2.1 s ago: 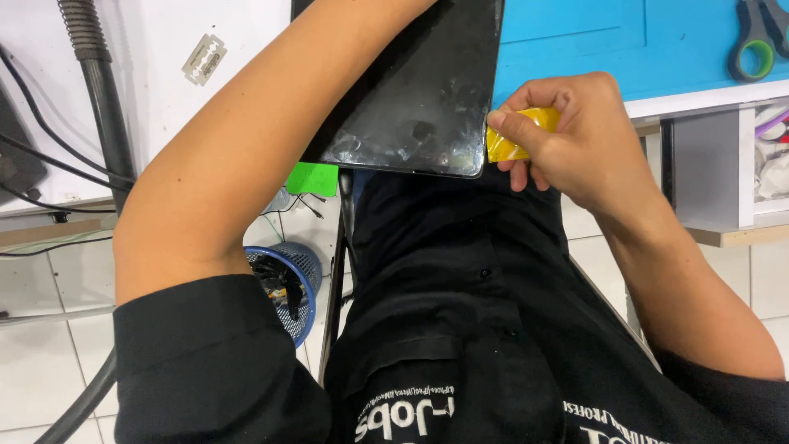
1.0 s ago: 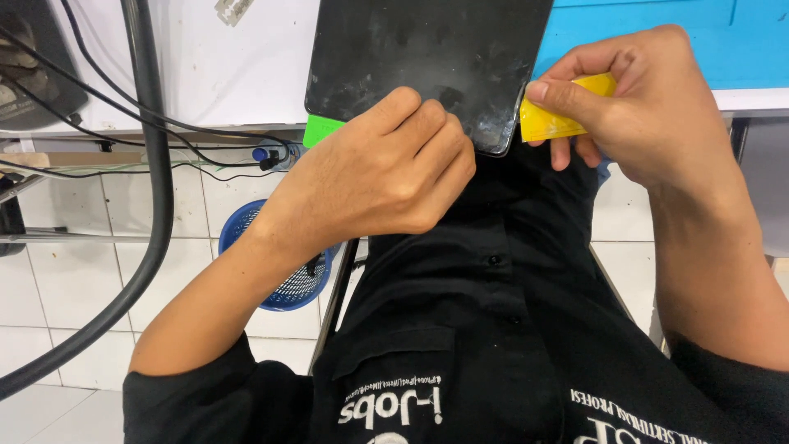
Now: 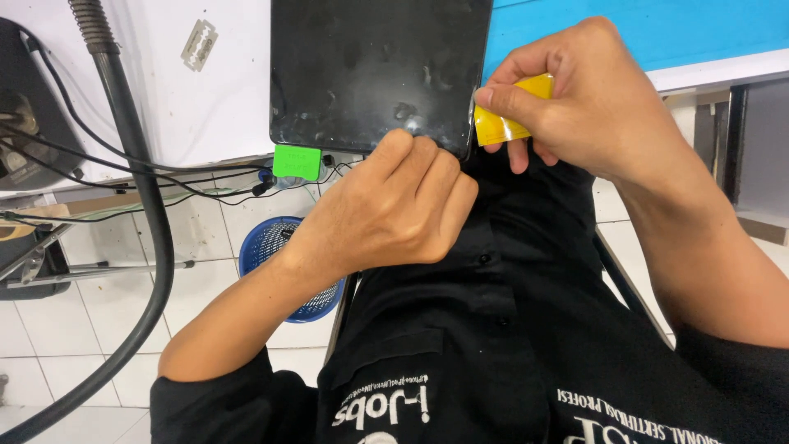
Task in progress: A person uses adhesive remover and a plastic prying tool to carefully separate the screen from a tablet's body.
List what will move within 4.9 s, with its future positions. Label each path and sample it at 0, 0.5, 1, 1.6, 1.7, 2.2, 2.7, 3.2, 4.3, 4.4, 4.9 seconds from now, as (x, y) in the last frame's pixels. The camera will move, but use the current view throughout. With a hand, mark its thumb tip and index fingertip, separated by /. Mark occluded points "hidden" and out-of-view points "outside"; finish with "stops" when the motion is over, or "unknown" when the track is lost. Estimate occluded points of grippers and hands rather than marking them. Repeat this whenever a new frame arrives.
yellow plastic prying card: (513, 111) (513, 118) (520, 111) (583, 87) (591, 102) (549, 131) (535, 140) (539, 134) (517, 148) stops
left hand: (445, 168)/(427, 208) (448, 171)/(430, 206) (449, 172)/(434, 205) (427, 177)/(412, 217) (402, 169)/(385, 209) (397, 155)/(379, 179) (408, 151)/(385, 183) (445, 162)/(426, 191) (446, 161)/(422, 200) (443, 162)/(422, 199) (455, 162)/(424, 199)
right hand: (474, 91)/(489, 132) (478, 99)/(480, 134) (482, 93)/(490, 122) (540, 83)/(522, 79) (542, 93)/(532, 82) (514, 115)/(521, 124) (514, 123)/(511, 132) (515, 115)/(511, 127) (491, 139)/(507, 132) (490, 139)/(505, 132) (490, 134)/(499, 131)

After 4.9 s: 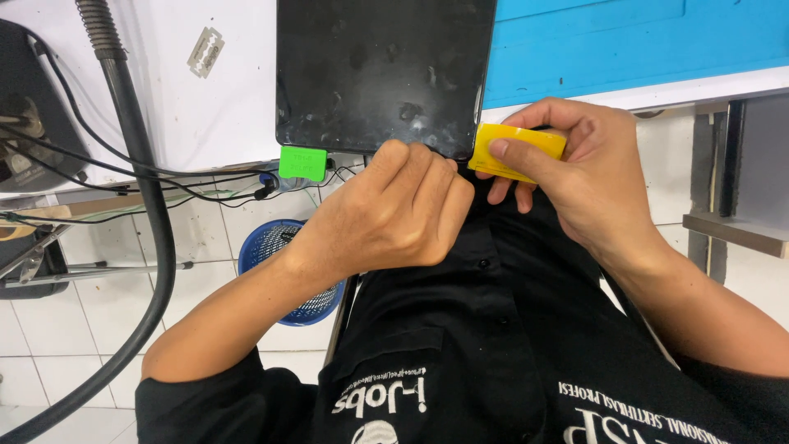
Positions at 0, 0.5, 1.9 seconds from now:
yellow plastic prying card: (518, 153) (513, 166) (499, 179)
left hand: (456, 172)/(426, 207) (462, 178)/(422, 208) (475, 184)/(425, 210)
right hand: (490, 143)/(499, 141) (496, 160)/(527, 154) (482, 149)/(489, 183)

